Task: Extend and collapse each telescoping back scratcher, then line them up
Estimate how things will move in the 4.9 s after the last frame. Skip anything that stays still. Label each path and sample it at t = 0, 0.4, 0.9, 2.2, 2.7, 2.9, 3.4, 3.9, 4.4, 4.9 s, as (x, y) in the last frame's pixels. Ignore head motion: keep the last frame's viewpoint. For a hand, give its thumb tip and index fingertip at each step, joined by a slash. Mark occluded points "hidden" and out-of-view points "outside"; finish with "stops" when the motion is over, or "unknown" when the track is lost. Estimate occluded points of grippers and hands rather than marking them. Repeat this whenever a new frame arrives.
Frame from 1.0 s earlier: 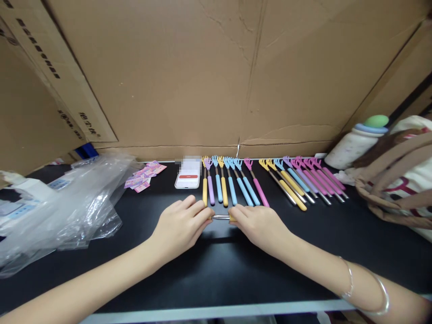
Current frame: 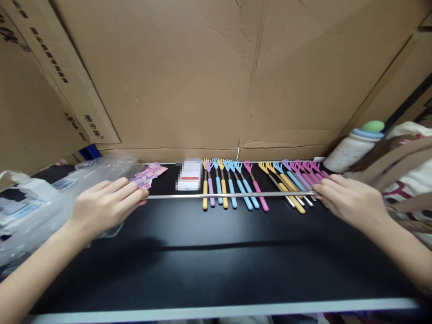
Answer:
yellow telescoping back scratcher: (231, 195) (233, 194) (222, 195) (221, 212) (224, 205) (225, 205) (222, 208) (222, 211) (227, 224) (231, 228)
left hand: (149, 196)/(142, 196) (119, 197)/(114, 198) (112, 195)/(112, 193) (207, 210)/(198, 216) (204, 206)/(198, 201) (200, 206)/(196, 200) (194, 199)/(194, 202) (196, 204)/(200, 206) (205, 226)/(211, 223) (204, 227)/(194, 228)
right hand: (310, 193)/(313, 193) (334, 193)/(334, 188) (332, 202)/(334, 195) (238, 215)/(245, 216) (243, 207)/(249, 207) (244, 206)/(248, 205) (242, 212)/(243, 210) (242, 214)/(242, 211) (234, 222)/(233, 221) (243, 221)/(239, 222)

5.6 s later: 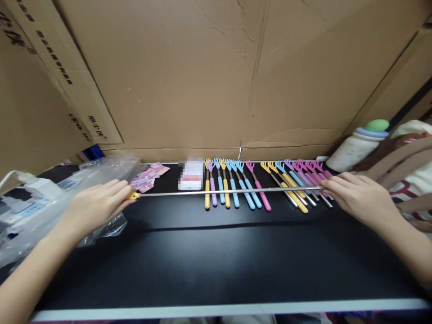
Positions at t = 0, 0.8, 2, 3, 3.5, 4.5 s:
yellow telescoping back scratcher: (233, 191) (235, 191) (227, 184) (229, 192) (228, 204) (225, 189)
left hand: (133, 195)/(121, 197) (128, 197)/(125, 194) (108, 178)/(105, 179) (159, 187)/(156, 185) (179, 197)/(176, 199) (193, 187)/(188, 188)
right hand: (325, 193)/(323, 185) (338, 191)/(331, 187) (349, 186)/(351, 180) (304, 183)/(307, 189) (278, 196)/(279, 200) (259, 188)/(260, 188)

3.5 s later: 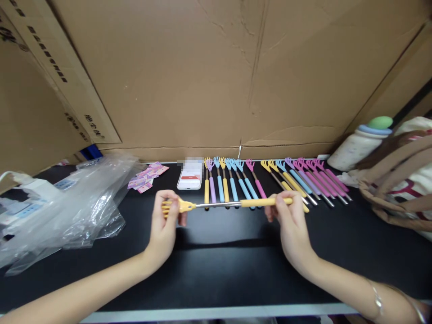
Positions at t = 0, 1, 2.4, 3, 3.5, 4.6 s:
yellow telescoping back scratcher: (227, 204) (224, 189) (224, 198) (223, 201) stops
left hand: (178, 197)/(174, 199) (192, 187)/(186, 187) (198, 196)/(195, 195) (199, 198)/(196, 198) (199, 204)/(197, 199) (200, 205)/(199, 202)
right hand: (279, 196)/(280, 200) (259, 188)/(260, 187) (251, 200)/(251, 200) (251, 204)/(251, 204) (253, 201)/(252, 200) (251, 203)/(246, 203)

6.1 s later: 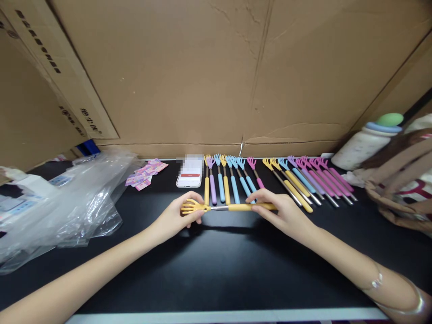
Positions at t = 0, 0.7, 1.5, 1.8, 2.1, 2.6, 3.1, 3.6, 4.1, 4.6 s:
yellow telescoping back scratcher: (227, 208) (225, 208) (230, 204) (261, 161) (274, 167) (270, 177) (270, 182) (265, 177) (263, 177) (266, 184)
left hand: (206, 211)/(201, 207) (203, 210)/(199, 204) (203, 210)/(201, 188) (202, 215)/(209, 211) (206, 231)/(217, 233) stops
right hand: (253, 205)/(249, 204) (249, 211)/(245, 205) (249, 210)/(248, 208) (268, 180)/(269, 178) (275, 173)/(277, 171) (274, 181)/(273, 176) (271, 184)/(270, 179) (260, 187)/(258, 179) (259, 187)/(255, 179) (254, 201)/(245, 203)

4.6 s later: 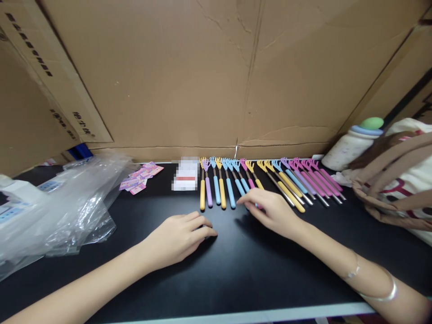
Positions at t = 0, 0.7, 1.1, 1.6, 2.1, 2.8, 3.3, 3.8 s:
right hand: (249, 203)/(240, 205) (235, 233)/(234, 234) (235, 232)/(233, 233) (235, 233)/(233, 234) (236, 232)/(233, 233) (236, 232)/(233, 234) (272, 183)/(270, 181) (274, 188)/(272, 185)

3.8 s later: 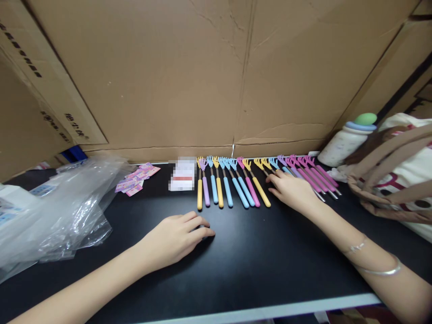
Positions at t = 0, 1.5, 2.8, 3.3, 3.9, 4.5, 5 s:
yellow back scratcher with bare metal shaft: (270, 179) (267, 167) (198, 230) (198, 223) (188, 207) (183, 197) (184, 198)
yellow handle sleeve: hidden (277, 168) (240, 221) (247, 209) (255, 194) (257, 187) (251, 194)
left hand: (199, 236)/(212, 234) (199, 232)/(209, 235) (202, 229)/(202, 228) (197, 226)/(196, 223) (191, 209)/(196, 204) (182, 198)/(190, 190) (183, 198)/(193, 192)
right hand: (272, 186)/(270, 183) (270, 168)/(271, 165) (241, 226)/(230, 230) (245, 210)/(238, 207) (254, 190)/(250, 188) (254, 188)/(249, 185) (253, 193)/(241, 192)

